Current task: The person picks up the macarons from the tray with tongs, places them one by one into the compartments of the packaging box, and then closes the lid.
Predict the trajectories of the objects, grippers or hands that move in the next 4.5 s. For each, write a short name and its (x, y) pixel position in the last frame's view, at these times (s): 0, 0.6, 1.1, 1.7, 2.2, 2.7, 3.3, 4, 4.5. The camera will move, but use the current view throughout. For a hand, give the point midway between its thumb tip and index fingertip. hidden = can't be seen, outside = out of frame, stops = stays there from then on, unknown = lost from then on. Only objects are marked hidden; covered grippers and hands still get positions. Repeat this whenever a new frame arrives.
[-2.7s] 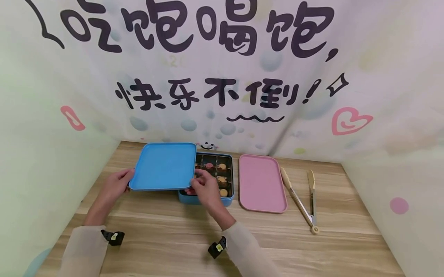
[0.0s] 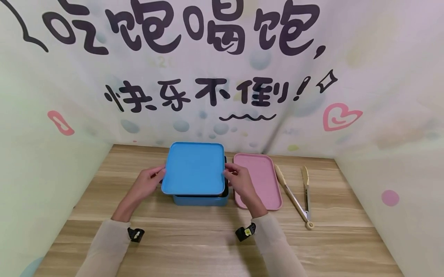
blue square box lid: (195, 168) (198, 164) (199, 159) (200, 152) (200, 154) (201, 158) (202, 160) (201, 164) (202, 167)
left hand: (166, 166) (170, 166) (168, 162) (167, 152) (169, 154) (174, 157) (182, 162) (181, 167) (181, 170)
right hand: (223, 168) (227, 164) (229, 157) (231, 155) (230, 157) (227, 162) (227, 165) (225, 169) (226, 173)

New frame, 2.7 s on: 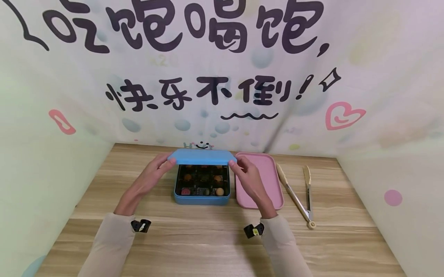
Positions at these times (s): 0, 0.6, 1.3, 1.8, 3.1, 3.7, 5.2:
blue square box lid: (203, 157) (204, 159) (203, 164) (203, 166) (203, 174) stops
left hand: (175, 156) (184, 161) (182, 166) (182, 169) (181, 183) (181, 182) unknown
right hand: (229, 161) (229, 164) (227, 168) (227, 172) (224, 186) stops

